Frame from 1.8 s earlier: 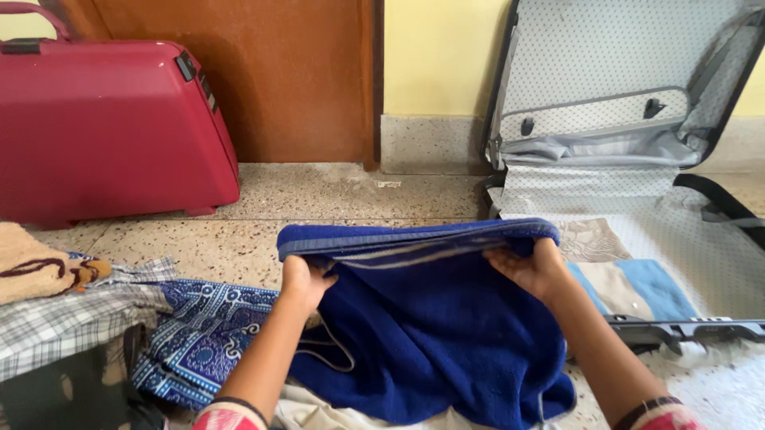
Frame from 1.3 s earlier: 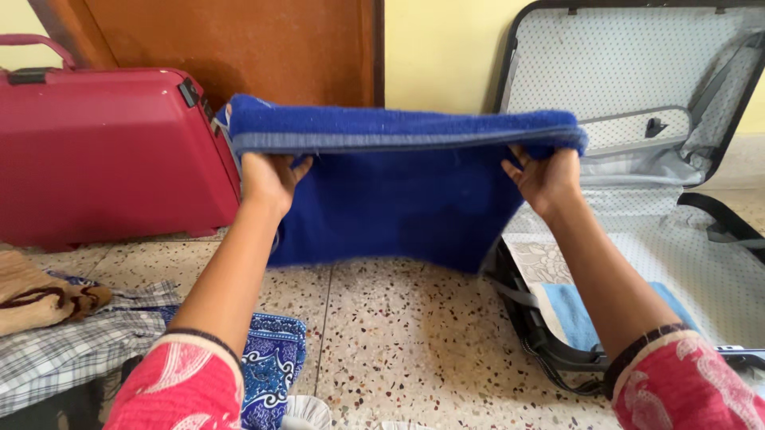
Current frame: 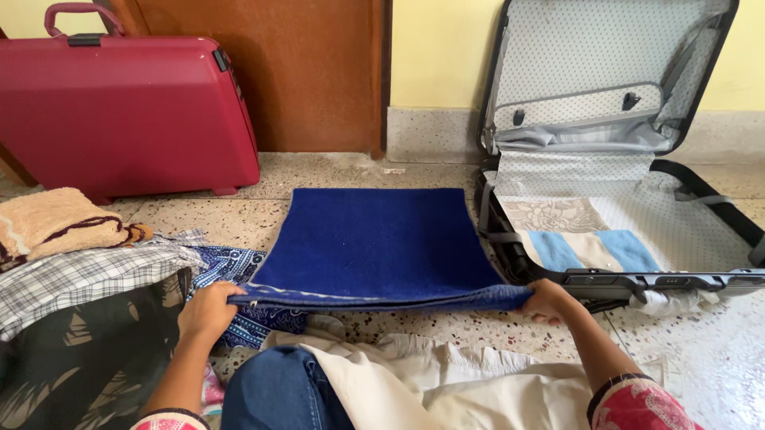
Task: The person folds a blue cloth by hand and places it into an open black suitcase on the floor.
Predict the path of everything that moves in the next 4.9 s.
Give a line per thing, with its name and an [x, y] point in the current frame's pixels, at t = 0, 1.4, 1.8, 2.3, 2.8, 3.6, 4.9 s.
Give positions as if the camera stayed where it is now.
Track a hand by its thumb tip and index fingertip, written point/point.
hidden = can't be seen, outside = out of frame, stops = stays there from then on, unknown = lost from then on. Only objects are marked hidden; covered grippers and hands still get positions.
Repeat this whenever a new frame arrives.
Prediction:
dark blue towel: [380, 251] [376, 257] [372, 261] [371, 260] [376, 258] [378, 268] [372, 267]
left hand: [234, 305]/[243, 293] [264, 285]/[245, 283] [262, 301]/[256, 282] [311, 337]/[311, 284] [301, 324]/[315, 292] [276, 286]/[283, 276] [285, 301]/[300, 276]
right hand: [515, 315]/[519, 304] [490, 297]/[505, 293] [481, 306]/[497, 295] [429, 333]/[433, 286] [460, 327]/[447, 286] [488, 288]/[473, 276] [448, 320]/[434, 279]

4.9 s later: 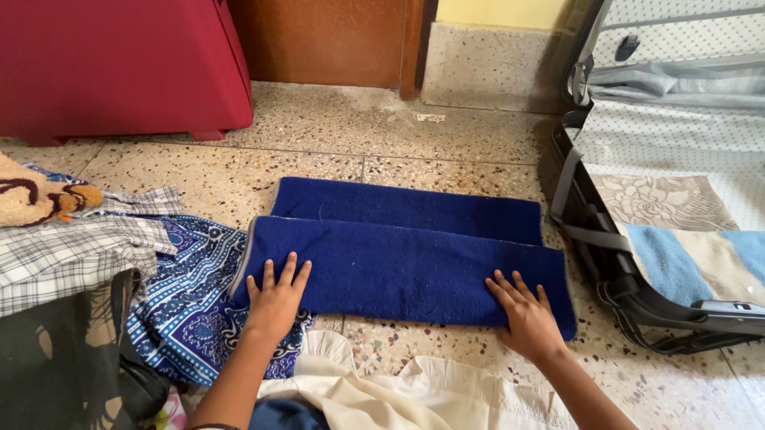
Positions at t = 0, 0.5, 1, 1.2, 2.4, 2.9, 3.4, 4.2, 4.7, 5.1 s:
dark blue towel: [404, 254] [406, 282] [400, 279] [395, 282] [398, 273] [398, 273] [392, 274] stops
left hand: [288, 293]/[308, 259] [273, 294]/[295, 282] [270, 244]/[276, 225] [284, 247]/[286, 223] [315, 256]/[299, 228] [343, 263]/[314, 238] [341, 266]/[313, 238] [329, 269]/[307, 240] [349, 329]/[330, 258] [317, 315]/[322, 262]
right hand: [502, 332]/[487, 276] [538, 329]/[514, 305] [526, 256]/[519, 228] [510, 255]/[511, 234] [422, 283]/[431, 248] [418, 273]/[434, 241] [379, 262]/[389, 236] [494, 279]/[517, 252] [477, 302]/[504, 260] [487, 330]/[492, 280]

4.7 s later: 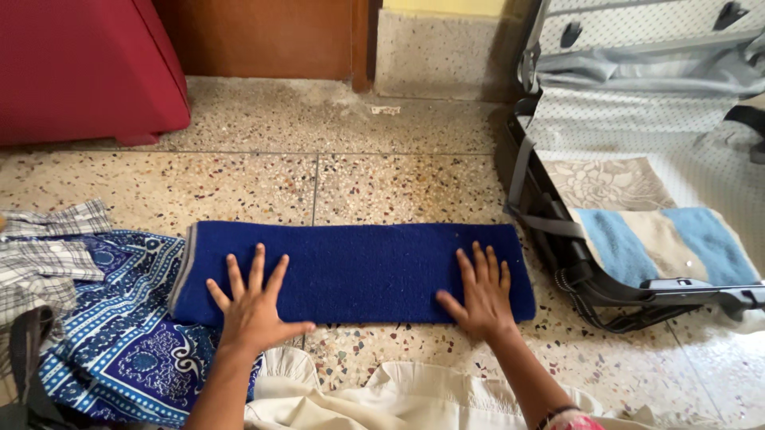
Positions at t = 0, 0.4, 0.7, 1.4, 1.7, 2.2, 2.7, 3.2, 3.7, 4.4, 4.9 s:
dark blue towel: [353, 272] [349, 271] [355, 268] [356, 272] [358, 268] [372, 289] [380, 287] stops
left hand: [309, 332]/[284, 259] [274, 321]/[275, 264] [270, 315]/[274, 263] [259, 313]/[256, 266] [256, 307]/[247, 266] [231, 274]/[244, 253] [243, 261]/[237, 229] [247, 278]/[216, 291] [238, 275]/[243, 276] [237, 270]/[199, 260] [234, 266]/[217, 275]
right hand: [439, 292]/[463, 247] [451, 318]/[452, 268] [468, 307]/[455, 267] [477, 309]/[462, 273] [472, 304]/[458, 269] [520, 273]/[489, 247] [481, 259]/[487, 235] [444, 314]/[455, 268] [448, 304]/[454, 271] [322, 233]/[317, 217] [317, 236]/[319, 207]

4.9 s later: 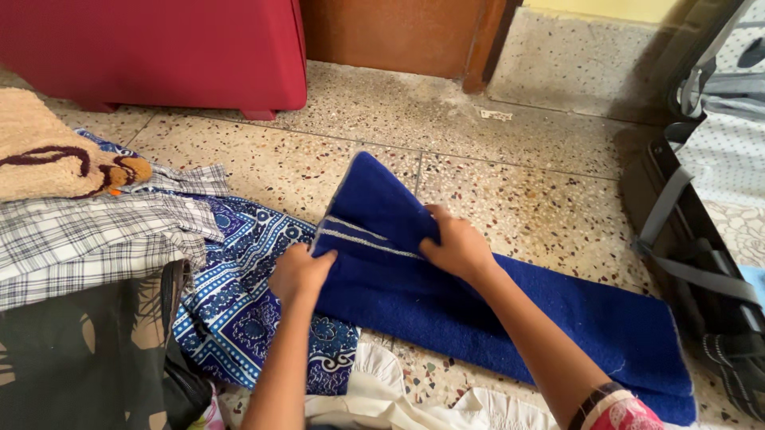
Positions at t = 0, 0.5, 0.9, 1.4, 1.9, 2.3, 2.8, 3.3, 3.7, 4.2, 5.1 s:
dark blue towel: [484, 305] [484, 298] [488, 305] [491, 309] [483, 312] [488, 314] [480, 306] [473, 303] [471, 317] [468, 278] [472, 287]
left hand: [334, 254]/[314, 260] [344, 226]/[329, 214] [341, 219]/[330, 219] [329, 238]/[314, 238] [309, 239]/[307, 235] [319, 260]/[288, 254] [351, 273]/[349, 286] [361, 273]/[367, 280] [346, 272]/[345, 272] [351, 274]/[350, 275] [350, 286]/[341, 291]
right hand: [426, 241]/[430, 210] [421, 207]/[425, 197] [420, 214]/[424, 201] [391, 290]/[374, 260] [385, 337]/[358, 302] [386, 344]/[375, 298] [521, 347]/[544, 310] [543, 331]/[543, 311] [516, 393]/[526, 363] [527, 327]/[529, 313] [498, 276]/[499, 267]

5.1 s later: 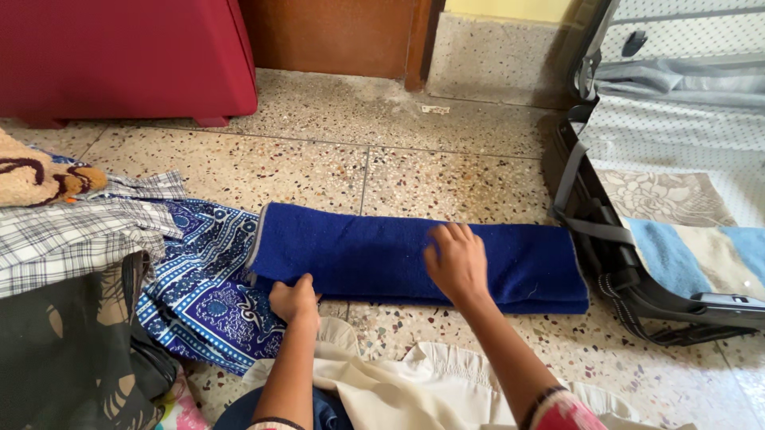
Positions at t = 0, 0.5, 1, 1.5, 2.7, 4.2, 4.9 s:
dark blue towel: [416, 260] [424, 267] [422, 266] [422, 266] [416, 267] [435, 258] [469, 239]
left hand: [310, 273]/[303, 279] [322, 259]/[272, 231] [386, 266]/[361, 229] [319, 247]/[278, 234] [363, 267]/[352, 234] [419, 298]/[412, 250] [416, 297]/[423, 259]
right hand: [432, 246]/[433, 238] [398, 269]/[408, 235] [398, 268]/[407, 233] [398, 268]/[407, 233] [487, 265]/[538, 267] [554, 251]/[552, 240] [557, 198]/[588, 180]

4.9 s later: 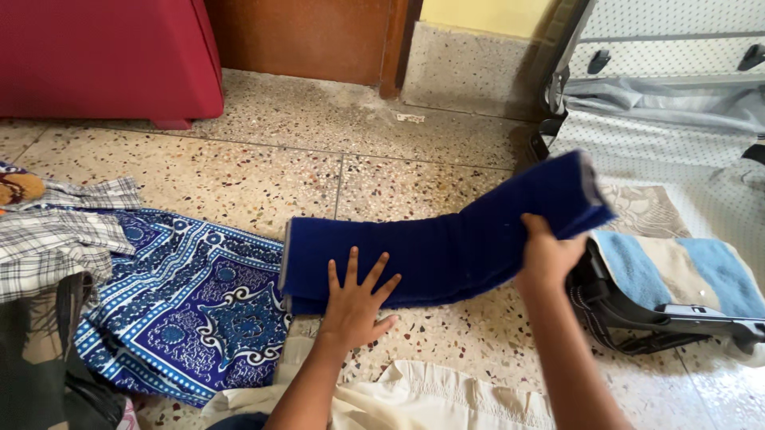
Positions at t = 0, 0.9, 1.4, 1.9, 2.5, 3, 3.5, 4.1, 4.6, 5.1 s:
dark blue towel: [442, 257] [361, 255] [363, 259] [363, 261] [364, 262] [364, 261] [362, 262] [361, 263] [359, 267] [461, 224]
left hand: [388, 316]/[396, 276] [300, 257]/[297, 266] [330, 248]/[321, 209] [335, 252]/[315, 219] [331, 248]/[287, 217] [309, 238]/[268, 234] [315, 233]/[301, 261] [312, 236]/[300, 250] [301, 244]/[293, 250] [367, 201]/[368, 228]
right hand: [528, 217]/[558, 199] [327, 309]/[321, 271] [348, 264]/[353, 224] [362, 257]/[368, 218] [395, 236]/[410, 211] [397, 236]/[410, 211] [427, 232]/[441, 224] [429, 231]/[440, 224] [429, 235]/[431, 245] [563, 229]/[558, 209]

